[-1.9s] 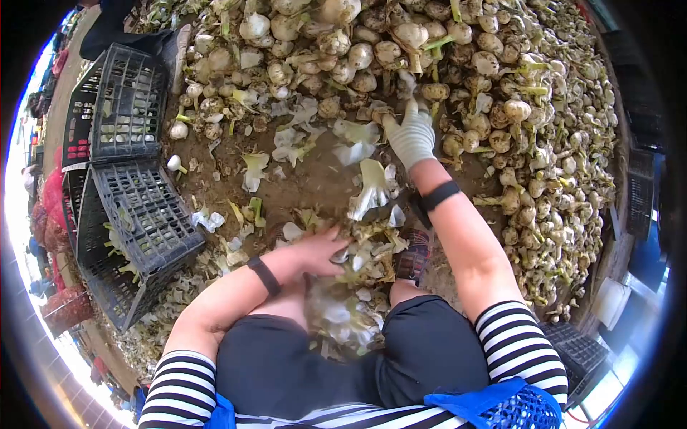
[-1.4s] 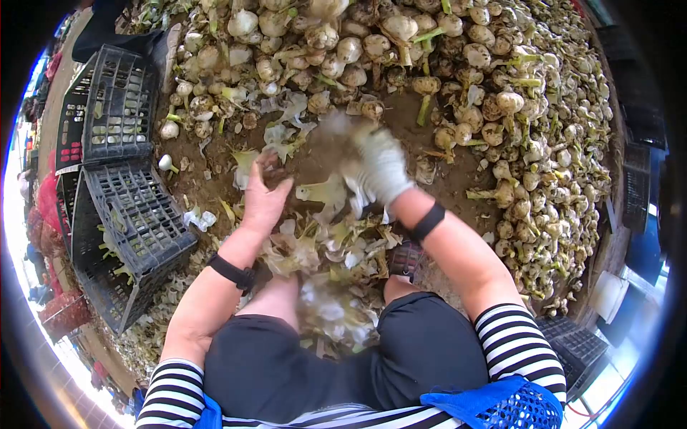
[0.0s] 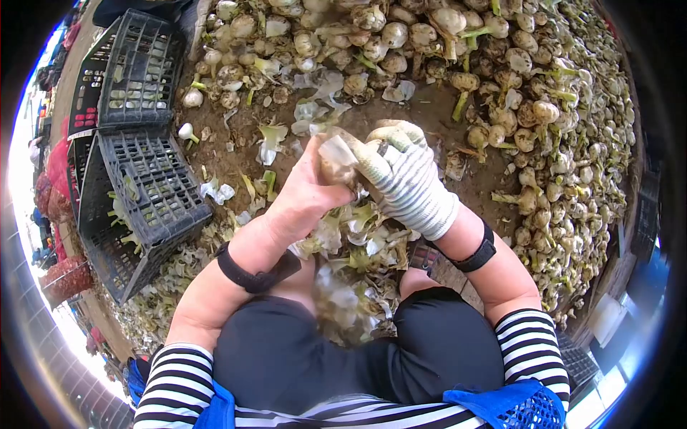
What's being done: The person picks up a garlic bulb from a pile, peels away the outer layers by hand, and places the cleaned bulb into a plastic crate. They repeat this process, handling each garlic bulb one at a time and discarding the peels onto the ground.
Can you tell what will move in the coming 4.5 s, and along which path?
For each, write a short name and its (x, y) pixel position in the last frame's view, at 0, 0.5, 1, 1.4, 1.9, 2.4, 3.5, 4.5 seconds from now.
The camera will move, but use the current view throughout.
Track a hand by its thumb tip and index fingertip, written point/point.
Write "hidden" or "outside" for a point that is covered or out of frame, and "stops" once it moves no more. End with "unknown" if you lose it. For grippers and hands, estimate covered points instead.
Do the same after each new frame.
garlic bulb with stem: (336, 163) (339, 159) (333, 151) (346, 154) (344, 145) (346, 136) (314, 141) (151, 129)
left hand: (348, 192)/(349, 137) (326, 144)/(339, 139) (348, 167)/(338, 133) (334, 154)/(343, 124) (324, 138)/(333, 121) (347, 154)/(338, 115) (290, 120)/(325, 109) (123, 176)/(104, 149)
right hand: (366, 174)/(341, 139) (370, 151)/(353, 120) (357, 142)/(353, 139) (377, 143)/(357, 135) (374, 138)/(360, 124) (380, 144)/(366, 134) (382, 122)/(384, 126) (457, 94)/(484, 97)

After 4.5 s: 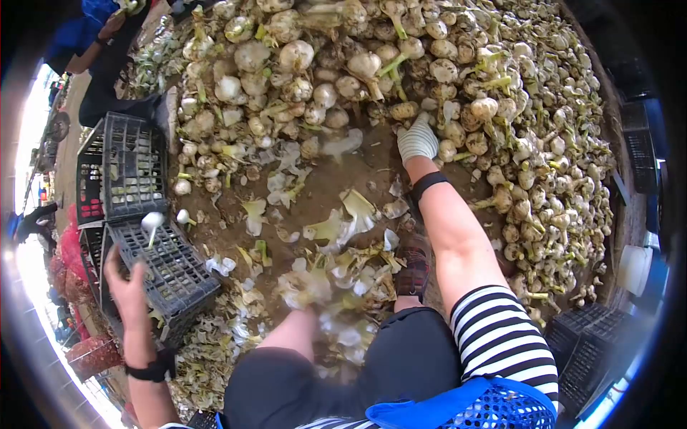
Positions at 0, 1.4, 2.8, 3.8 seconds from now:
garlic bulb with stem: (152, 222) (196, 232) stops
large garlic bulb with green stem: (404, 110) (325, 216) (310, 190) (273, 212)
left hand: (137, 260)/(119, 241) (315, 246)/(298, 205) (248, 197)/(272, 182) (235, 204)/(256, 195)
right hand: (396, 127)/(424, 119) (327, 224)/(298, 202) (312, 188)/(303, 177) (309, 231)/(289, 192)

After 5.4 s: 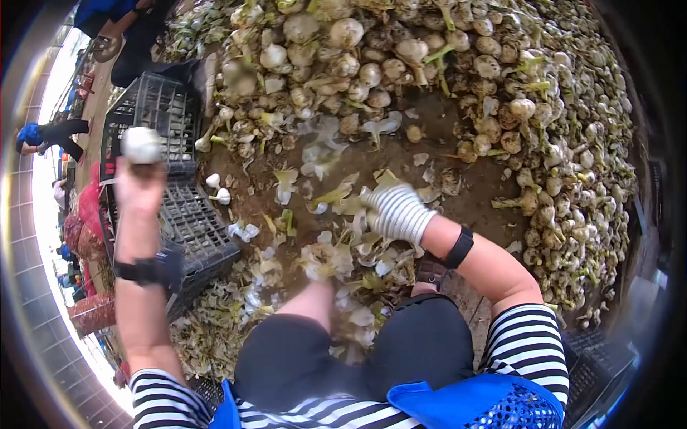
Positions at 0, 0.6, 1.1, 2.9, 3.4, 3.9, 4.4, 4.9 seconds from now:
small garlic bulb with stem: hidden hidden hidden (320, 201) (323, 191) (343, 202) (323, 184) (340, 152)
left hand: (129, 152)/(144, 140) (196, 365)/(198, 354) outside (334, 217)/(320, 177) (339, 199)/(331, 168) (350, 216)/(343, 182) (339, 193)/(319, 165) (329, 162)/(331, 154)
right hand: (370, 211)/(364, 199) (418, 167)/(425, 159) (454, 237)/(467, 226) (320, 169)/(326, 153) (344, 206)/(325, 171) (349, 219)/(332, 191) (355, 159)/(367, 116) (352, 141)/(355, 128)

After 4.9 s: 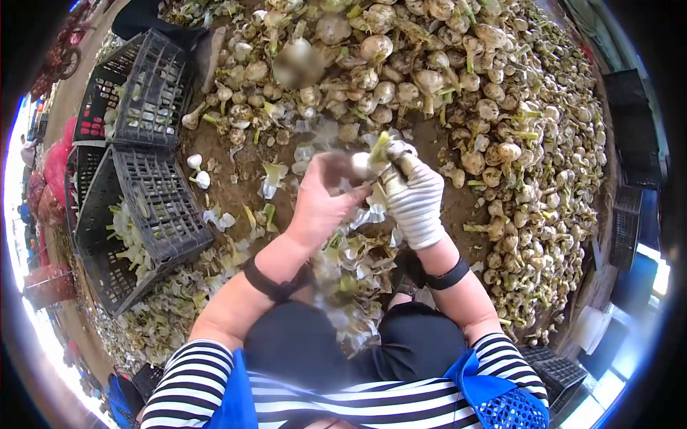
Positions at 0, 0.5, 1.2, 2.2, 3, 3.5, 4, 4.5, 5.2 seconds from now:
small garlic bulb with stem: (364, 165) (361, 177) (359, 166) (344, 156) (362, 191) (359, 214) (349, 221) (341, 226) (341, 219)
large garlic bulb with dry husk: hidden hidden hidden hidden (398, 182) (364, 182) (361, 189) (357, 204) (354, 183)
left hand: (353, 173)/(350, 164) (349, 178)/(349, 172) (340, 168)/(344, 156) (321, 153)/(330, 146) (379, 207)/(368, 163) (366, 187)/(366, 165) (356, 185)/(370, 184) (342, 184)/(363, 189) (354, 187)/(350, 168)
right hand: (381, 159)/(384, 146) (384, 163)/(379, 153) (384, 176)/(380, 163) (410, 158)/(398, 162) (415, 171)/(395, 176) (381, 174)/(376, 173) (361, 188)/(361, 154) (379, 203)/(362, 175) (389, 170)/(395, 145)

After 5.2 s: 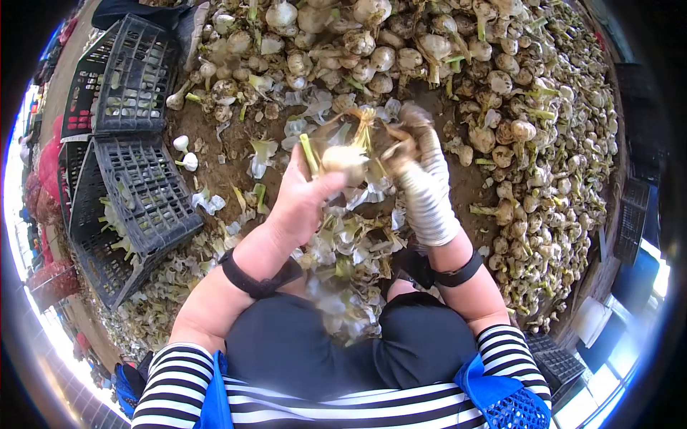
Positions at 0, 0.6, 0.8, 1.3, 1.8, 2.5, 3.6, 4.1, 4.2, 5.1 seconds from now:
small garlic bulb with stem: (330, 207) (329, 201) (331, 201) (335, 200) (336, 199) hidden (315, 208) (306, 198) (306, 196) hidden
large garlic bulb with dry husk: (343, 163) (351, 176) (351, 169) (351, 161) (342, 157) (341, 166) (328, 166) (325, 155) (328, 153) (335, 153)
left hand: (343, 168)/(339, 145) (340, 177)/(350, 155) (359, 183)/(338, 138) (332, 152)/(363, 157) (360, 170)/(353, 140) (354, 193)/(336, 143) (308, 176)/(336, 142) (299, 150)/(314, 137) (296, 154)/(313, 135) (334, 176)/(337, 159)
right hand: (385, 149)/(394, 117) (384, 164)/(363, 153) (394, 151)/(370, 139) (381, 162)/(376, 156) (395, 162)/(388, 158) (375, 179)/(382, 176) (381, 141)/(378, 136) (373, 138)/(384, 136) (385, 135)/(394, 131) (351, 171)/(359, 156)

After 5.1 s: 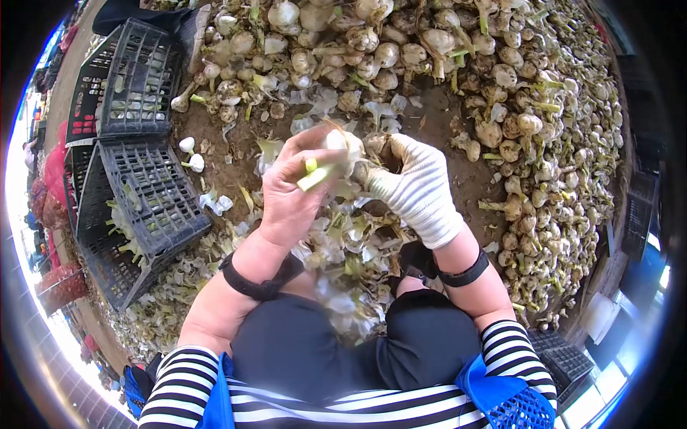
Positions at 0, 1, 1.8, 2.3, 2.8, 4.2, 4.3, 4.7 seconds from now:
small garlic bulb with stem: hidden (316, 203) (312, 195) (249, 241) hidden hidden hidden hidden
large garlic bulb with dry husk: (342, 149) (341, 175) (331, 156) (280, 223) hidden hidden hidden hidden
left hand: (342, 172)/(344, 154) (318, 162)/(327, 148) (292, 140)/(320, 126) (270, 211)/(275, 165) (230, 154)/(207, 119) (369, 201)/(365, 157) (362, 193)/(358, 150) (367, 198)/(365, 158)
right hand: (358, 167)/(366, 152) (370, 190)/(365, 176) (360, 168)/(359, 156) (401, 123)/(397, 109) (349, 259)/(334, 227) (406, 157)/(411, 117) (409, 157)/(426, 115) (375, 188)/(356, 155)

